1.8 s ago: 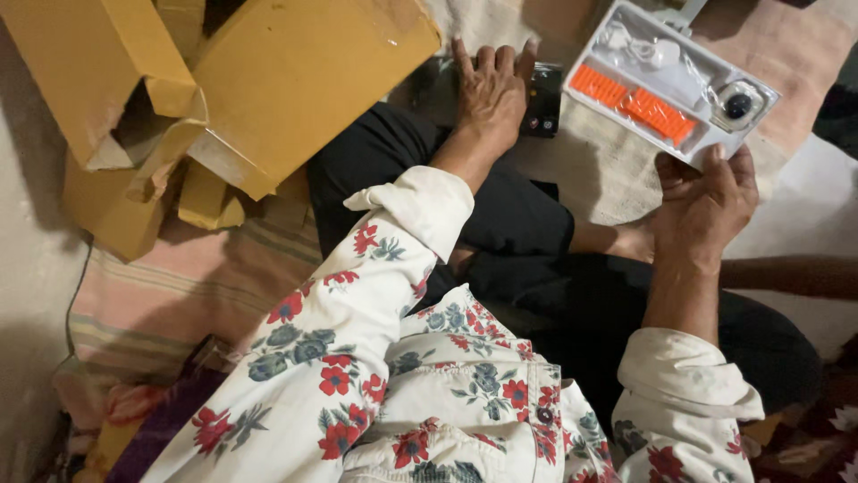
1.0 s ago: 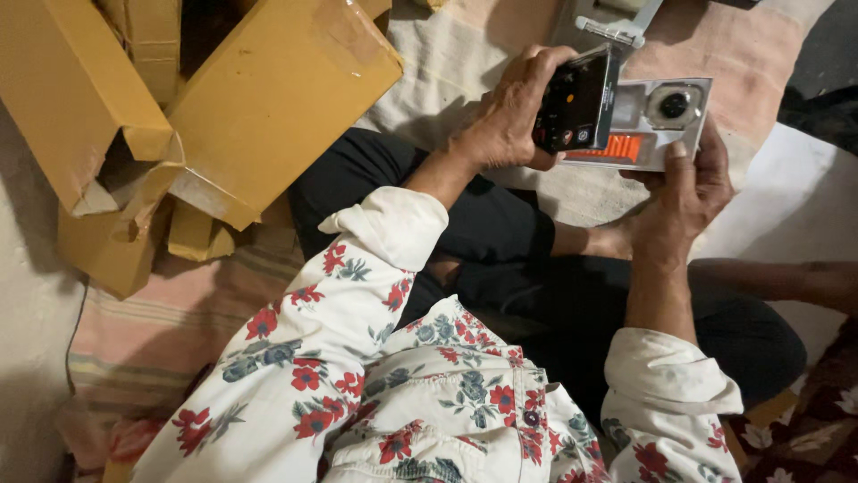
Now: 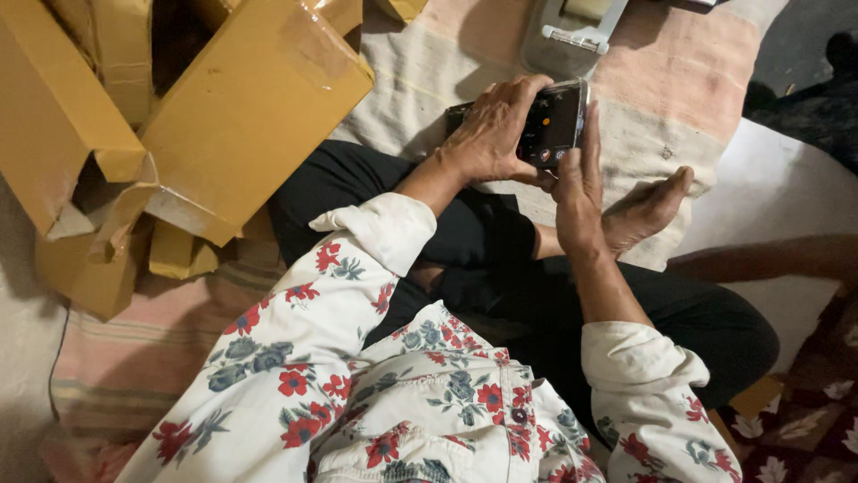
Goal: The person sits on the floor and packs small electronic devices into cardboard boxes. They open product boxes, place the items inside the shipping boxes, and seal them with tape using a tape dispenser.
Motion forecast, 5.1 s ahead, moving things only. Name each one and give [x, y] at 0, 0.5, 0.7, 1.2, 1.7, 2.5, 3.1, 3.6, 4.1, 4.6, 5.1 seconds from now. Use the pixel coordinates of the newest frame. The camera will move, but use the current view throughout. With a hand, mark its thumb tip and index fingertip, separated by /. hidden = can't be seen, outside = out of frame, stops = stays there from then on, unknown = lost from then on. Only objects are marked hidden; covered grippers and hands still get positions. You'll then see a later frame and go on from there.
black Ultra smartwatch box: [539, 130] [527, 140] [521, 134] [549, 122] [567, 138] [513, 126] [496, 124] stops
yellow-brown cardboard shipping box: hidden hidden hidden hidden hidden outside outside outside hidden [575, 142] [553, 134]
left hand: [548, 178]/[553, 75] [552, 173]/[547, 79] [554, 130]/[523, 99] [503, 88]/[481, 87] [530, 108]/[532, 109] [466, 61]/[465, 59] [536, 82]/[537, 75] outside outside [598, 209]/[529, 77] [529, 115]/[530, 71]
right hand: [572, 149]/[595, 110] [575, 143]/[595, 112] [585, 141]/[619, 107] [618, 143]/[614, 139] [652, 140]/[659, 130] [539, 173]/[525, 181] [537, 168]/[532, 169] [545, 171]/[537, 167] [575, 154]/[564, 141] [621, 144]/[649, 109] [651, 97]/[630, 94]

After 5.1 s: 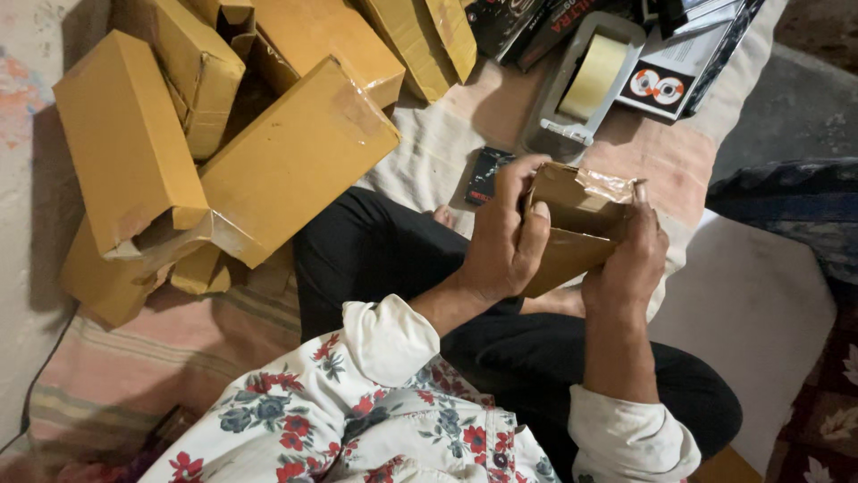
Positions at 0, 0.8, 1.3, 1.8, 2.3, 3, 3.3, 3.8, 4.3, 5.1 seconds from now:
black Ultra smartwatch box: [493, 178] [545, 192] [539, 198] [600, 220] [677, 207] [542, 190] [553, 189] [555, 217] [559, 229] [570, 220]
yellow-brown cardboard shipping box: [570, 235] [477, 234] [470, 245] [496, 262] [540, 278] [532, 239] [535, 244] [534, 266] [551, 281] [556, 276]
left hand: [542, 207]/[545, 172] [414, 156]/[435, 148] [425, 161]/[446, 153] [472, 180]/[491, 171] [536, 204]/[554, 202] [498, 169]/[516, 166] [531, 174]/[519, 186] [543, 199]/[536, 210] [539, 215]/[545, 197] [541, 216]/[536, 196]
right hand: [638, 199]/[620, 194] [537, 209]/[607, 210] [525, 216]/[576, 201] [635, 219]/[648, 221] [764, 229]/[752, 217] [579, 210]/[600, 159] [560, 233]/[605, 192] [566, 226]/[573, 230] [569, 235]/[573, 224] [591, 252]/[580, 225]

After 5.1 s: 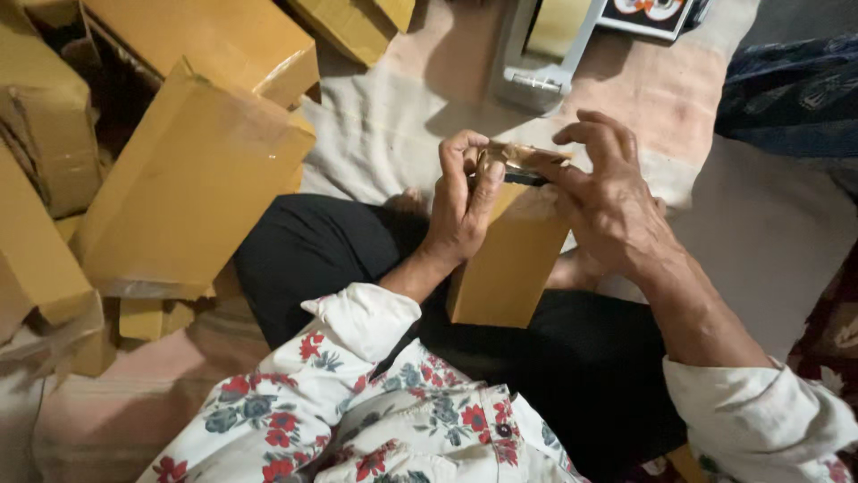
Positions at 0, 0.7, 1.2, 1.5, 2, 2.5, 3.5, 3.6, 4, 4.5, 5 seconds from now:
black Ultra smartwatch box: [523, 177] [529, 209] hidden hidden hidden hidden hidden hidden hidden hidden hidden
yellow-brown cardboard shipping box: [509, 248] [517, 254] [513, 257] [520, 261] [516, 262] [504, 256] [489, 206] [490, 200] [481, 209] [473, 224] [470, 254]
strip of clear tape: hidden hidden hidden hidden hidden hidden [528, 65] [524, 52] [510, 94] [514, 106] [503, 150]
left hand: [495, 176]/[487, 154] [498, 195]/[518, 171] [524, 188]/[533, 178] [546, 200]/[543, 186] [541, 204]/[530, 167] [530, 188]/[508, 150] [504, 107]/[500, 119] [506, 122]/[491, 114] [491, 140]/[482, 116] [477, 160]/[457, 145] [467, 172]/[440, 152]
right hand: [560, 205]/[545, 176] [545, 243]/[541, 191] [570, 202]/[561, 203] [571, 196]/[562, 199] [548, 203]/[560, 189] [557, 187]/[562, 161] [539, 46]/[544, 68] [532, 62]/[537, 87] [512, 110]/[516, 126] [502, 111]/[512, 126] [511, 138]/[519, 145]

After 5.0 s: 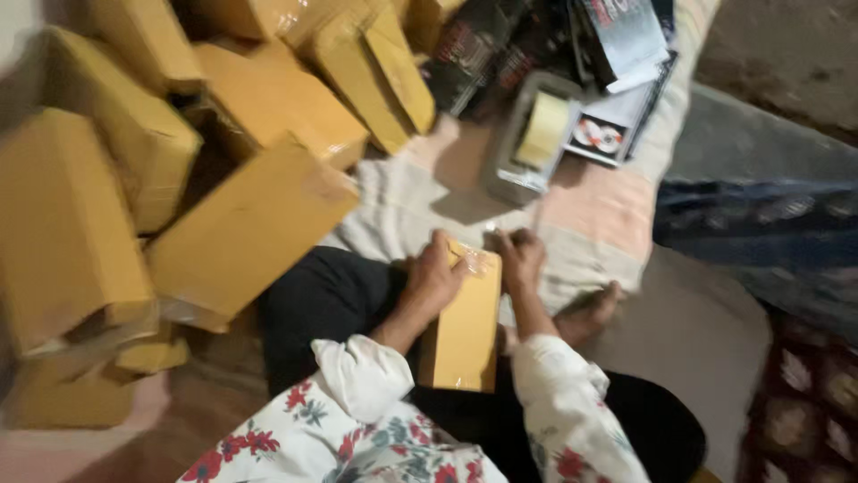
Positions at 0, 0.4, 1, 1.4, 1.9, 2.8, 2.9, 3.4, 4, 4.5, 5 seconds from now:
yellow-brown cardboard shipping box: [463, 318] [452, 311] [464, 324] [473, 341] [479, 337] [483, 382] [483, 377] [485, 377] [471, 363] [515, 294] [491, 262]
strip of clear tape: [496, 231] [501, 255] [495, 259] [500, 279] [515, 282] [515, 332] [519, 328] [502, 338] hidden hidden hidden
left hand: [467, 245]/[446, 226] [464, 250]/[449, 232] [472, 262]/[471, 251] [495, 269]/[465, 271] [501, 280]/[480, 282] [506, 330]/[494, 320] [499, 335]/[498, 319] [484, 323]/[485, 301] [515, 329]/[488, 303] [479, 243]/[466, 226] [473, 214]/[460, 214]
right hand: [504, 222]/[509, 229] [514, 250]/[517, 265] [493, 263]/[497, 278] [500, 275]/[505, 290] [495, 301]/[530, 298] [507, 337]/[519, 322] [502, 344]/[515, 324] [490, 345]/[504, 333] [484, 380]/[495, 346] [579, 281]/[584, 273] [468, 229]/[487, 214]

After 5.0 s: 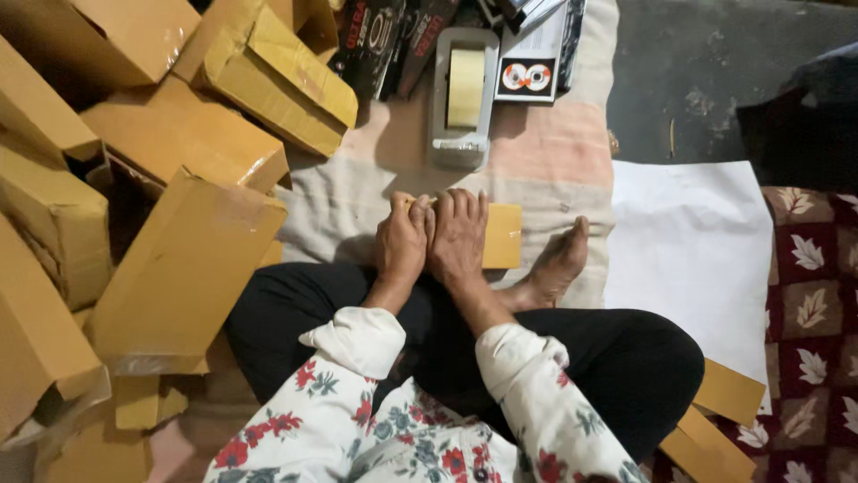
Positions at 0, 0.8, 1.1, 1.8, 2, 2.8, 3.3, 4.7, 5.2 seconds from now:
yellow-brown cardboard shipping box: [463, 235] [472, 246] [464, 223] [446, 222] [440, 221] [449, 233] [461, 235] [492, 258] [847, 268]
left hand: [428, 193]/[418, 196] [464, 210]/[428, 186] [440, 205]/[428, 157] [422, 194]/[418, 205] [417, 189]/[404, 186] [425, 189]/[418, 204] [432, 194]/[413, 190] [466, 169]/[467, 163] [536, 219]/[530, 200]
right hand: [429, 208]/[444, 188] [466, 196]/[475, 203] [503, 243]/[516, 218] [423, 240]/[438, 187] [479, 200]/[492, 188] [455, 201]/[480, 210] [453, 192]/[458, 196] [534, 291]/[524, 273] [702, 285]/[681, 281]

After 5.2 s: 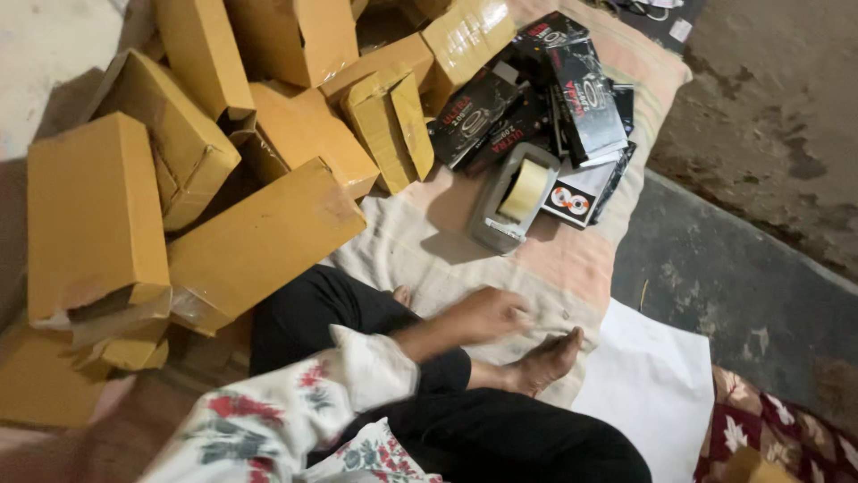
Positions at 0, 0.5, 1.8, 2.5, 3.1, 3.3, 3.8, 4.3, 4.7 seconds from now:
yellow-brown cardboard shipping box: [751, 470] [693, 472] hidden hidden [646, 463] stops
black Ultra smartwatch box: [587, 98] [587, 98] [554, 84] [463, 285] [483, 289] [492, 292] [509, 295] [511, 296] [520, 303]
yellow-brown cardboard shipping box: [257, 246] [257, 246] [257, 246] [257, 246] [331, 211] [360, 223] [420, 258] [413, 271] [437, 284]
left hand: [533, 326]/[531, 311] [408, 250]/[411, 244] [424, 243]/[416, 244] [427, 238]/[426, 218] [339, 192]/[300, 152] [344, 149]/[346, 151] [401, 220]/[410, 230] [384, 239]/[368, 218] [412, 247]/[408, 261]
right hand: [635, 450]/[617, 441] [603, 460]/[582, 461] [561, 163]/[613, 118] [492, 344]/[511, 282] [503, 343]/[518, 283] [510, 345]/[530, 283] [530, 337]/[544, 284] [512, 330]/[529, 273] [470, 293]/[468, 276]

